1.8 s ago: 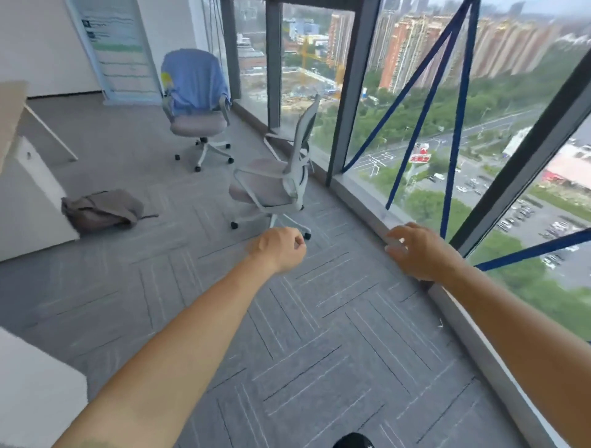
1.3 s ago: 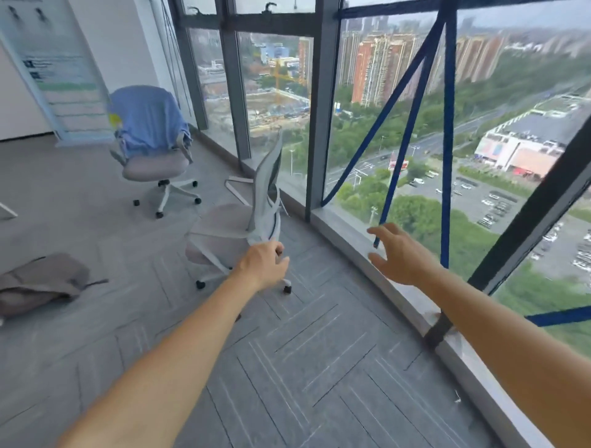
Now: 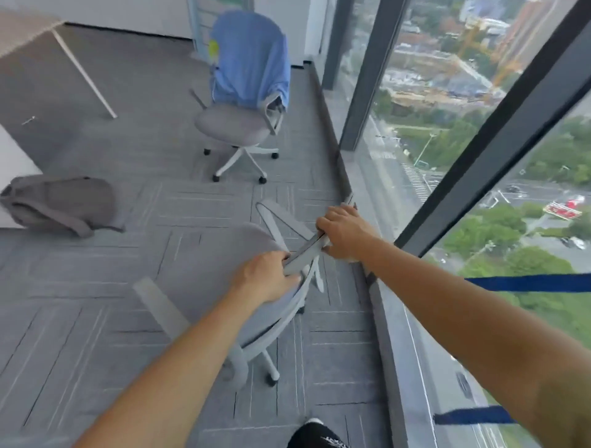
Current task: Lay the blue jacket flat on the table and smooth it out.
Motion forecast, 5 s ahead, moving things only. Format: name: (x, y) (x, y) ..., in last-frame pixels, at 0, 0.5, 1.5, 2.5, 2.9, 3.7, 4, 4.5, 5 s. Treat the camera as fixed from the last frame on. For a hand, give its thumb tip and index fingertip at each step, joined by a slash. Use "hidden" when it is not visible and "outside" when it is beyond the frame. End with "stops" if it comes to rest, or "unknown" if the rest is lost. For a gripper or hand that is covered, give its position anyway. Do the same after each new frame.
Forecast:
gray mesh-back office chair: (248, 296) (255, 305) (203, 389) (59, 325) outside outside outside outside outside
left hand: (300, 275)/(293, 269) (280, 348)/(266, 321) outside (10, 310)/outside outside outside outside outside outside
right hand: (321, 250)/(321, 231) (324, 301)/(328, 281) (266, 398)/(232, 362) (51, 261)/(34, 247) outside outside outside outside outside

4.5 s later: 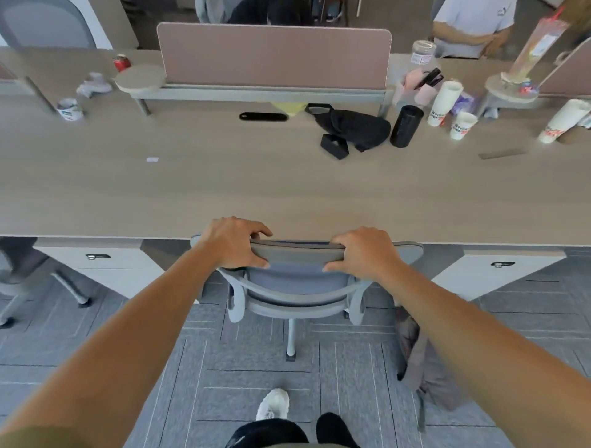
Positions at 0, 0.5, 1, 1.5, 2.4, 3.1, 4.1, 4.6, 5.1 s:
gray mesh-back office chair: (294, 275) (297, 268) (302, 268) (300, 245) stops
left hand: (273, 262)/(272, 234) (271, 223)/(273, 205) (284, 229)/(291, 188) (530, 366)/(525, 357) outside unknown
right hand: (320, 263)/(329, 244) (317, 225)/(322, 214) (328, 226)/(334, 209) outside unknown

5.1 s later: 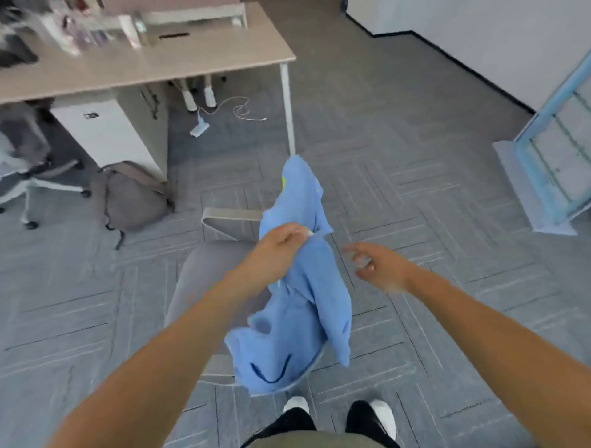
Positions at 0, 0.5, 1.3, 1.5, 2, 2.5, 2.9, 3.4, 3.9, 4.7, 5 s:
blue jacket with yellow and white stripes: (295, 286) (275, 281) (283, 299) (325, 286) (331, 317) (328, 283) (379, 267) (490, 228) (443, 160) (280, 93) (245, 87)
gray office chair with armrests: (231, 300) (233, 296) (223, 289) (201, 280) (201, 280) (201, 280) (201, 280) (201, 280) (201, 280) (201, 280) hidden
left hand: (304, 232)/(311, 245) (304, 244)/(277, 293) (398, 278)/(353, 268) (449, 245)/(424, 268) (460, 238)/(465, 263) (539, 277)/(506, 271) outside outside/(565, 146) (454, 84)/(456, 83) (284, 22)/(280, 23) (232, 11)/(225, 14)
right hand: (357, 272)/(343, 250) (314, 253)/(318, 236) (437, 248)/(436, 245) (540, 186)/(517, 197) (466, 242)/(458, 248) (561, 256)/(540, 253) outside outside (484, 61)/(483, 43) (304, 19)/(303, 12) (262, 0)/outside

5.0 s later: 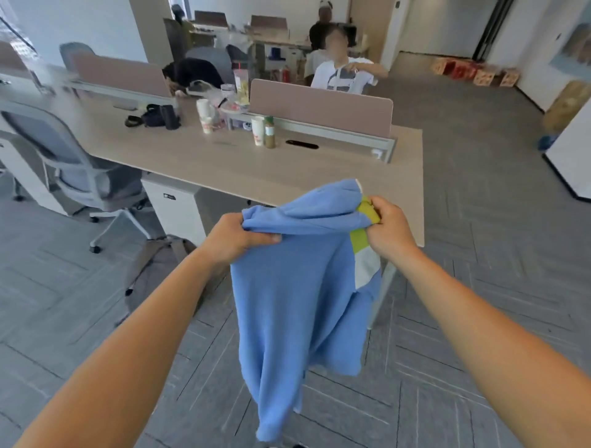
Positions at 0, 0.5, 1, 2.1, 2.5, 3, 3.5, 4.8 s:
blue jacket with yellow and white stripes: (300, 282) (285, 188) (297, 116) (304, 180) (311, 172) (314, 172) (320, 171) (322, 176)
left hand: (278, 240)/(269, 233) (267, 138)/(264, 138) (288, 67)/(290, 65) (309, 172)/(310, 172) (314, 155)/(316, 154) (310, 155)/(306, 157) (328, 157)/(336, 151) (294, 170)/(287, 174)
right hand: (364, 221)/(354, 209) (326, 150)/(323, 147) (315, 87)/(315, 85) (340, 178)/(341, 176) (345, 175)/(346, 176) (349, 181)/(349, 180) (394, 169)/(396, 163) (313, 171)/(314, 173)

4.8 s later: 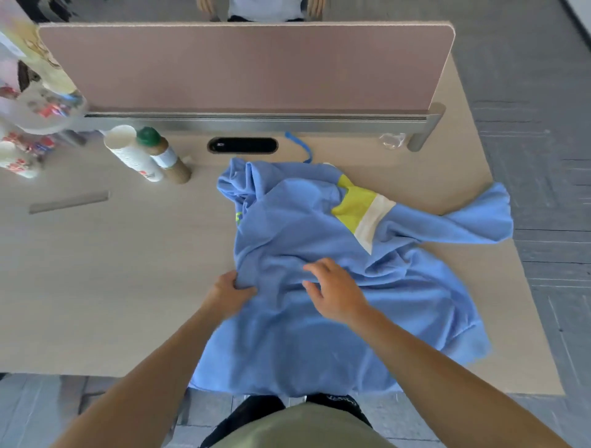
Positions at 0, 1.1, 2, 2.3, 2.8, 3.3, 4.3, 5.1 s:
blue jacket with yellow and white stripes: (328, 282) (345, 288) (307, 296) (288, 307) (286, 329) (312, 394) (221, 322) (203, 305)
left hand: (262, 289)/(249, 291) (298, 283)/(306, 282) (266, 317)/(256, 306) (229, 296)/(218, 307) (196, 396)/(176, 389) (145, 396)/(127, 429) (56, 213)/(46, 211) (28, 256)/(45, 251)
right hand: (306, 281)/(306, 271) (390, 279)/(382, 277) (303, 258)/(294, 263) (313, 260)/(307, 266) (314, 274)/(310, 282) (327, 332)/(322, 336) (216, 280)/(213, 285) (183, 327)/(206, 306)

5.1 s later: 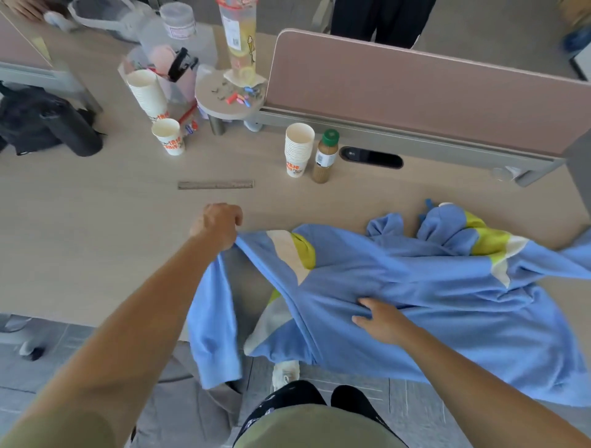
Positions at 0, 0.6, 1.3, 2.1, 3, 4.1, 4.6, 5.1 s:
blue jacket with yellow and white stripes: (392, 296) (399, 299) (443, 309) outside hidden outside outside outside
left hand: (222, 228)/(238, 226) (387, 250)/(378, 239) (417, 284)/(416, 290) outside unknown
right hand: (353, 315)/(360, 299) (464, 296)/(466, 286) (430, 291)/(417, 263) outside unknown

